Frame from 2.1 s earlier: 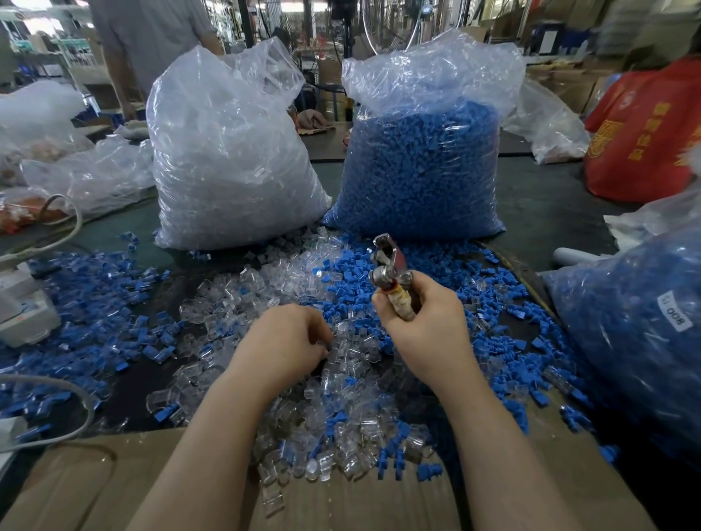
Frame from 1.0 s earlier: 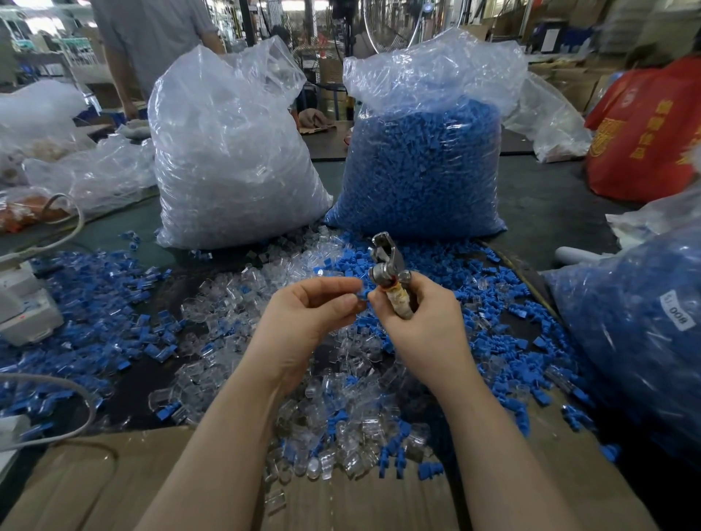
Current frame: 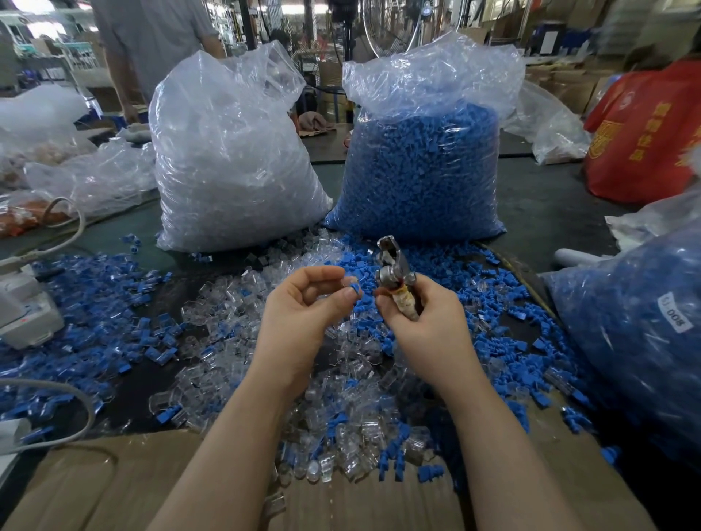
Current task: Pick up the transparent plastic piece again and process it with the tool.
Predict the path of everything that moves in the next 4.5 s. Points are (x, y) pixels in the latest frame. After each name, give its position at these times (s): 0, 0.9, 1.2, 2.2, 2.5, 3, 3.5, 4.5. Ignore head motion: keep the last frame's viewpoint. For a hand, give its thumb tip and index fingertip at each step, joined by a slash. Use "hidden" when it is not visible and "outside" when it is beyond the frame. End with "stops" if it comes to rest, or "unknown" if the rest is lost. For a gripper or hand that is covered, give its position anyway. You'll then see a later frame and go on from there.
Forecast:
metal crimping pliers with taped handle: (396, 279) (379, 302) (377, 303) (375, 301) (372, 307) (359, 295) (393, 268) (374, 278)
left hand: (356, 294)/(345, 274) (350, 291)/(345, 268) (350, 292)/(345, 269) (139, 287)/(158, 280) (357, 293)/(351, 296) (341, 276)/(336, 278) (322, 327)/(326, 309) (337, 324)/(343, 328)
right hand: (376, 297)/(376, 297) (375, 322)/(375, 320) (383, 327)/(381, 325) (376, 326)/(384, 326) (379, 334)/(382, 322) (381, 329)/(384, 286) (401, 302)/(405, 306) (372, 309)/(379, 316)

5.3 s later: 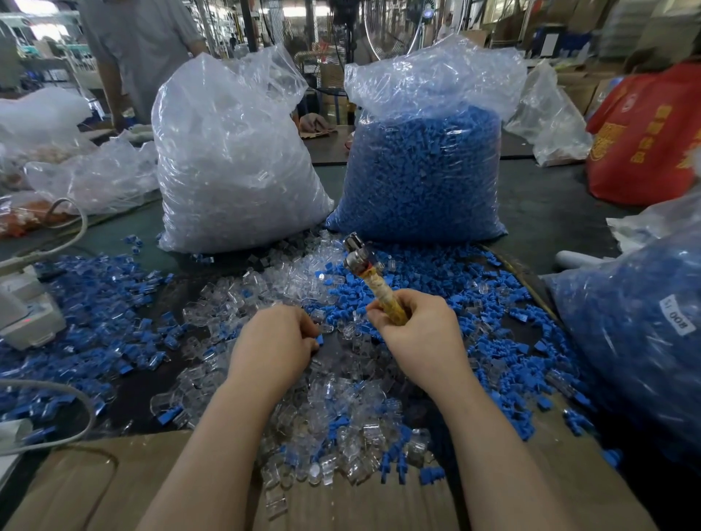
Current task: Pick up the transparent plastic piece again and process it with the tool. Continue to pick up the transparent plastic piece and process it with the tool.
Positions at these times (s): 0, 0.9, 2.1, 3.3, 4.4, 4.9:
metal crimping pliers with taped handle: (372, 277) (380, 269) (399, 255) (384, 259) (385, 259) (366, 290)
small transparent plastic piece: hidden hidden (353, 301) (356, 292) (354, 290) (329, 273)
left hand: (316, 339)/(319, 335) (341, 364)/(323, 360) (363, 315)/(347, 297) (365, 302)/(355, 290) (360, 301)/(353, 284) (331, 281)/(318, 262)
right hand: (368, 309)/(374, 317) (368, 297)/(376, 315) (372, 289)/(375, 288) (362, 293)/(365, 291) (362, 294)/(365, 303) (362, 325)/(377, 320)

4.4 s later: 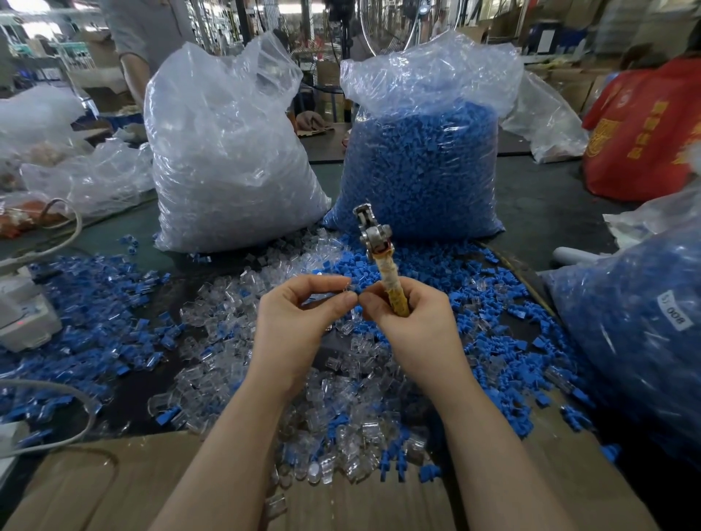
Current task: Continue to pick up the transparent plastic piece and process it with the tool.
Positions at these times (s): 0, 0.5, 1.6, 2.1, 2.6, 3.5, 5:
metal crimping pliers with taped handle: (382, 257) (363, 289) (359, 296) (373, 289) (379, 283) (382, 285) (360, 293)
small transparent plastic piece: (352, 289) (327, 272) (327, 272) hidden hidden hidden hidden
left hand: (358, 299)/(350, 283) (329, 280)/(315, 261) (325, 281)/(316, 261) unknown
right hand: (360, 293)/(363, 301) (360, 323)/(375, 318) (382, 340)/(381, 327) (387, 315)/(390, 305) (391, 309)/(392, 305) (399, 314)/(406, 318) (369, 321)/(375, 320)

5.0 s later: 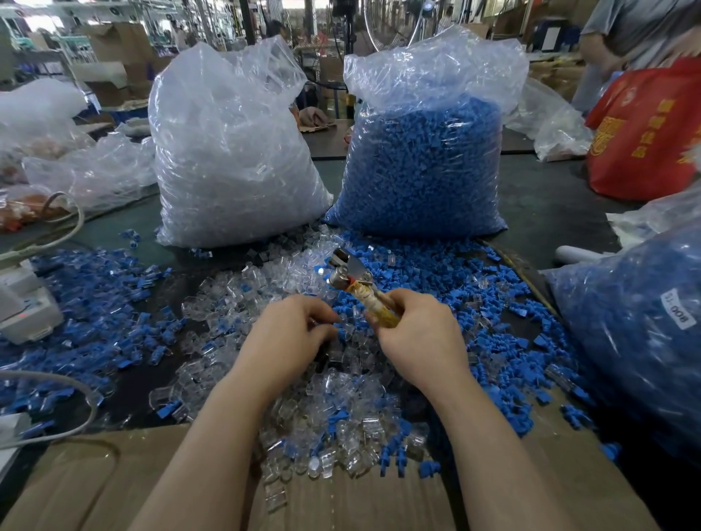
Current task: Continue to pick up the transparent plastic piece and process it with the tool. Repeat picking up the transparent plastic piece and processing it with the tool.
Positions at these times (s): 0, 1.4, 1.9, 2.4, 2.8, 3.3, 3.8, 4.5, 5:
metal crimping pliers with taped handle: (363, 289) (371, 269) (387, 259) (401, 253) (391, 255) (384, 259) (379, 262) (382, 269) (365, 292)
small transparent plastic piece: hidden hidden (360, 295) (351, 287) (356, 290) (358, 286) (358, 285) (334, 273) (330, 267)
left hand: (337, 326)/(343, 324) (358, 299)/(359, 293) (366, 305)/(355, 284) (361, 299)/(363, 275) (359, 298)/(357, 286) (361, 297)/(361, 279) (360, 295)/(360, 278) (341, 283)/(331, 261) (332, 275)/(316, 248)
right hand: (371, 317)/(377, 316) (356, 297)/(368, 304) (367, 290)/(370, 295) (377, 279)/(381, 288) (372, 283)/(379, 295) (367, 286)/(380, 298) (363, 288)/(368, 296) (371, 300)/(371, 302) (365, 325)/(377, 321)

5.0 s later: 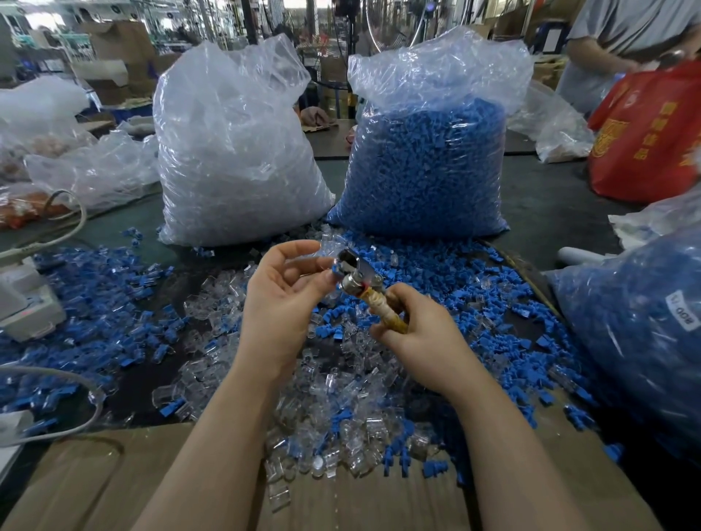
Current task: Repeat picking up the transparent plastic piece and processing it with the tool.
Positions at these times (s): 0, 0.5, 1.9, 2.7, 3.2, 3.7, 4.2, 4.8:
metal crimping pliers with taped handle: (369, 292) (370, 293) (383, 282) (372, 286) (367, 283) (376, 277) (383, 274) (395, 265)
left hand: (337, 275)/(321, 248) (340, 276)/(324, 248) (183, 259)/(191, 261) (341, 310)/(346, 312) (349, 309)/(361, 302) (329, 340)/(349, 333) (358, 342)/(356, 336) (362, 319)/(358, 302)
right hand: (369, 325)/(381, 321) (372, 326)/(380, 320) (392, 313)/(397, 308) (379, 316)/(386, 317) (365, 312)/(371, 308) (373, 305)/(390, 315) (377, 301)/(393, 310) (377, 291)/(387, 303)

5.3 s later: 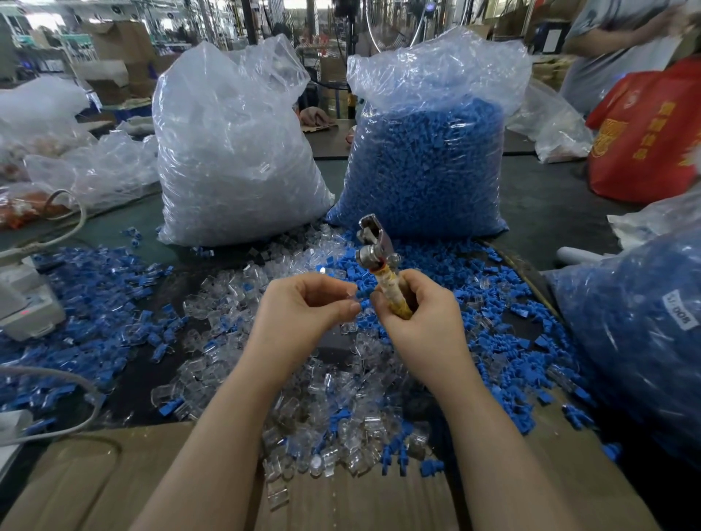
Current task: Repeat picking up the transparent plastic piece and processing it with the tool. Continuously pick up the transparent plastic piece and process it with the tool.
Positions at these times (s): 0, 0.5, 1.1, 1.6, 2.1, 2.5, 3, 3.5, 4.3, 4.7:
metal crimping pliers with taped handle: (383, 268) (379, 270) (387, 267) (373, 293) (367, 299) (367, 298) (382, 282) (389, 279) (379, 282) (385, 269)
small transparent plastic piece: (355, 296) (358, 289) (350, 279) (333, 273) (337, 276) (338, 275) (193, 260) hidden hidden hidden
left hand: (361, 307)/(356, 294) (361, 304)/(362, 288) (356, 289)/(355, 271) (335, 281)/(326, 254) (335, 285)/(328, 252) (333, 285)/(326, 250) (195, 260)/(198, 256) (118, 292)/(146, 284) (322, 316)/(328, 314) (348, 288)/(351, 276)
right hand: (370, 292)/(389, 310) (366, 297)/(379, 307) (374, 293)/(379, 302) (371, 327)/(382, 321) (373, 335)/(379, 323) (387, 337)/(382, 329) (386, 318)/(393, 311) (389, 314)/(398, 310) (384, 311)/(394, 315) (367, 296)/(378, 309)

